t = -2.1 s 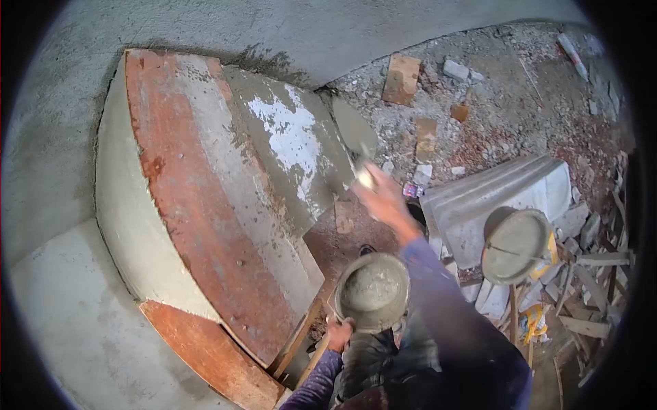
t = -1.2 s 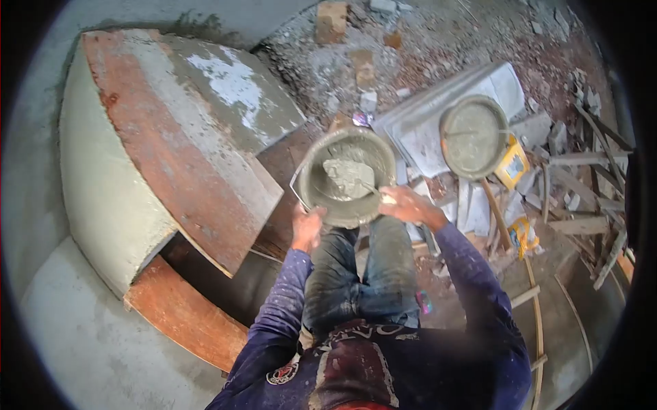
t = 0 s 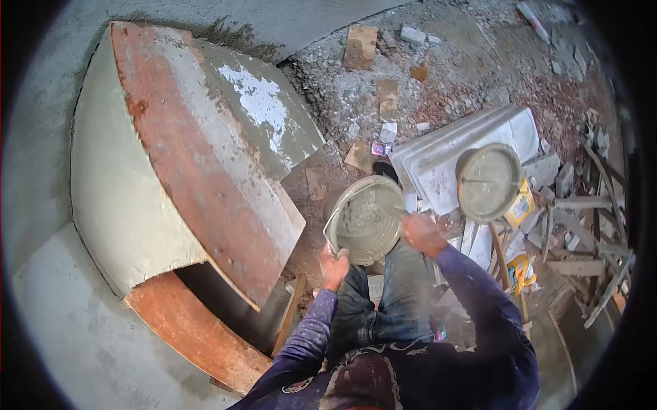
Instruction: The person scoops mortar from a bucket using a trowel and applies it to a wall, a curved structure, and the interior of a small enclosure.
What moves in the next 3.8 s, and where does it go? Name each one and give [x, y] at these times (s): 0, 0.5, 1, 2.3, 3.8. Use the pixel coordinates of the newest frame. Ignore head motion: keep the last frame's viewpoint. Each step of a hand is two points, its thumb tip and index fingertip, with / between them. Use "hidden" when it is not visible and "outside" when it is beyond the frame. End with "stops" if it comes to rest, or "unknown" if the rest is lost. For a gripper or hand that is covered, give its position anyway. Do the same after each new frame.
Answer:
mortar bucket with wire handle: [365, 220] [354, 219] [325, 258] [340, 242] [362, 237]
masonry trowel: [388, 209] [367, 224] [312, 104] [352, 247] [377, 235]
left hand: [343, 250]/[338, 237] [327, 251]/[323, 237] [309, 286]/[308, 275] [313, 271]/[310, 253] [332, 263]/[329, 242]
right hand: [402, 232]/[407, 224] [385, 254]/[386, 234] [307, 115]/[314, 103] [376, 280]/[372, 264] [398, 262]/[399, 241]

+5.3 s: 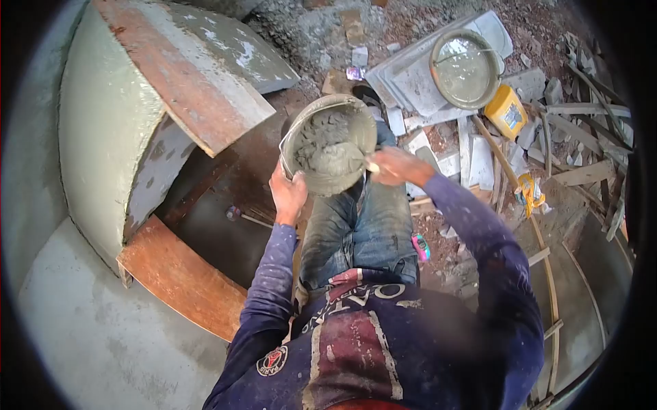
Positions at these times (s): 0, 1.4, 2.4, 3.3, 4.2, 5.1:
mortar bucket with wire handle: [328, 145] [340, 147] [297, 169] [336, 155] [290, 187] [307, 182]
masonry trowel: [347, 161] [382, 131] [377, 16] [343, 182] [288, 82] [336, 183]
left hand: [299, 174]/[293, 150] [320, 176]/[310, 157] [283, 202]/[270, 185] [306, 181]/[298, 158] [273, 221]/[262, 207] [298, 218]/[282, 200]
right hand: [373, 175]/[369, 164] [401, 151]/[400, 141] [338, 53]/[349, 46] [370, 198]/[367, 190] [298, 95]/[304, 83] [365, 195]/[358, 176]

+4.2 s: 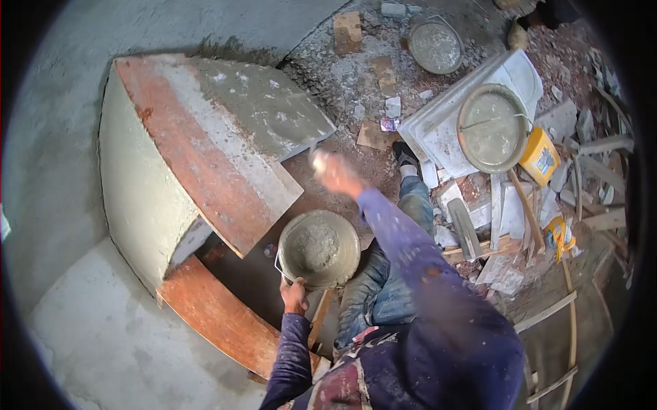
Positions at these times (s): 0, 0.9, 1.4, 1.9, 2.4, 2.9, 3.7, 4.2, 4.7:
mortar bucket with wire handle: [319, 249] [331, 254] [313, 241] [313, 245] [296, 214] [290, 207] [290, 200] stops
masonry trowel: [316, 154] [360, 250] [306, 241] [304, 172] [310, 199] [304, 211] [268, 223] [266, 175] [303, 194]
left hand: [301, 279]/[293, 265] [322, 283]/[309, 264] [318, 265]/[310, 258] [311, 263]/[304, 258] [290, 228]/[283, 221] [278, 207]/[274, 204] [269, 209]/[270, 203] [268, 203]/[268, 198] [272, 195]/[272, 190]
right hand: [326, 169]/[333, 153] [385, 264]/[380, 245] [320, 253]/[321, 239] [317, 182]/[315, 179] [322, 204]/[322, 199] [311, 214]/[308, 208] [282, 224]/[280, 217] [279, 184]/[285, 179] [311, 196]/[313, 190]

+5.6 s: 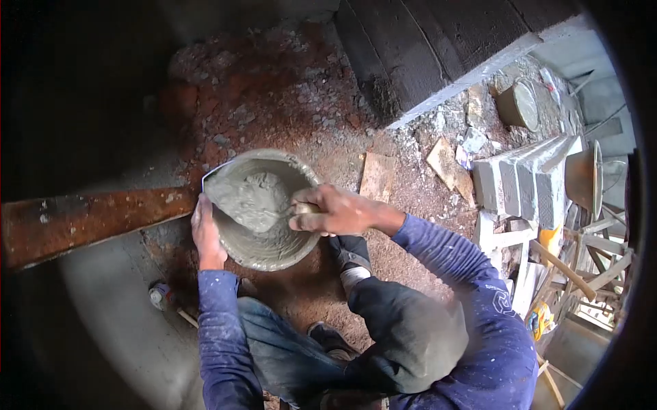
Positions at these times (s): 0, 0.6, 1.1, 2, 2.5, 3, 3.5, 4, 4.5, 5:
mortar bucket with wire handle: [266, 209] [281, 200] [300, 200] [276, 207] [260, 212] [292, 195] [282, 207] [270, 210] [261, 212] [288, 198]
masonry trowel: [259, 205] [334, 89] [304, 220] [302, 198] [284, 92] [331, 181] [288, 222] [284, 207] [292, 73] [324, 173]
left hand: [201, 194]/[212, 189] [243, 171]/[244, 165] [274, 160]/[270, 159] [229, 182]/[230, 180] [201, 205]/[207, 201] [262, 166]/[259, 160] [241, 178]/[244, 174] [211, 194]/[217, 191] [199, 204]/[208, 199] [259, 163]/[256, 161]
right hand: [300, 220]/[298, 207] [374, 132]/[379, 127] [330, 226]/[331, 218] [340, 216]/[341, 201] [313, 104]/[303, 103] [369, 189]/[375, 187] [321, 241]/[317, 221] [329, 235]/[316, 208] [313, 81]/[305, 85] [354, 181]/[361, 175]

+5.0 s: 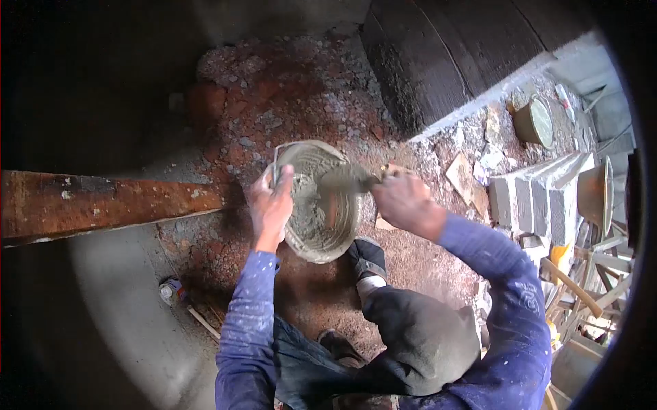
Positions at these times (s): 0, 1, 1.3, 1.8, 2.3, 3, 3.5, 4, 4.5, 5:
mortar bucket with wire handle: [315, 202] [303, 212] [288, 212] [292, 208] [327, 200] [301, 213] [292, 216] [304, 205] [319, 214] [302, 214]
masonry trowel: [350, 180] [319, 203] [278, 206] [341, 6] [330, 208] [322, 203] [264, 156] [347, 53] [326, 231] [306, 219]
left hand: [290, 166]/[286, 165] [263, 182]/[265, 181] [217, 199]/[234, 193] [242, 191]/[247, 186] [308, 163]/[300, 157] [265, 187]/[265, 184] [232, 198]/[242, 191] [275, 180]/[272, 174] [308, 177]/[300, 167] [265, 187]/[265, 183]
right hand: [378, 190]/[385, 184] [351, 223]/[349, 206] [328, 219]/[324, 204] [377, 25]/[371, 33] [355, 205]/[362, 198] [353, 226]/[354, 211] [319, 167]/[307, 164] [379, 93]/[382, 94] [347, 235]/[352, 226] [341, 248]/[339, 231]

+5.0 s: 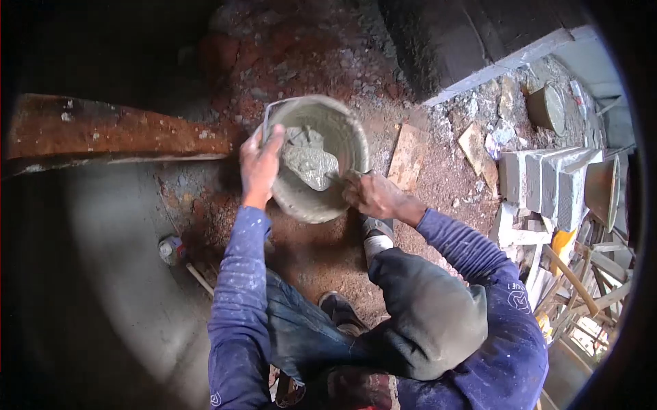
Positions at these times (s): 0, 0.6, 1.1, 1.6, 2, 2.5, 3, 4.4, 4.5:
mortar bucket with wire handle: [314, 159] [303, 162] [323, 160] [323, 167] [336, 167] [300, 162] [320, 158] [299, 154] [299, 158]
masonry trowel: [317, 168] [458, 73] [346, 177] [350, 150] [328, 192] [284, 164] [543, 133] [247, 203] [255, 180]
left hand: [278, 127]/[277, 127] [254, 141]/[257, 133] [287, 119]/[293, 120] [306, 141]/[299, 134] [322, 140]/[312, 132] [248, 158]/[245, 149] [288, 132]/[286, 124] [246, 148]/[250, 140] [246, 147]/[249, 138]
right hand: [352, 200]/[350, 184] [484, 99]/[469, 100] [368, 187]/[367, 187] [385, 170]/[393, 167] [354, 218]/[360, 207] [341, 201]/[341, 176] [563, 177]/[555, 165] [319, 229]/[307, 203] [331, 213]/[317, 203]

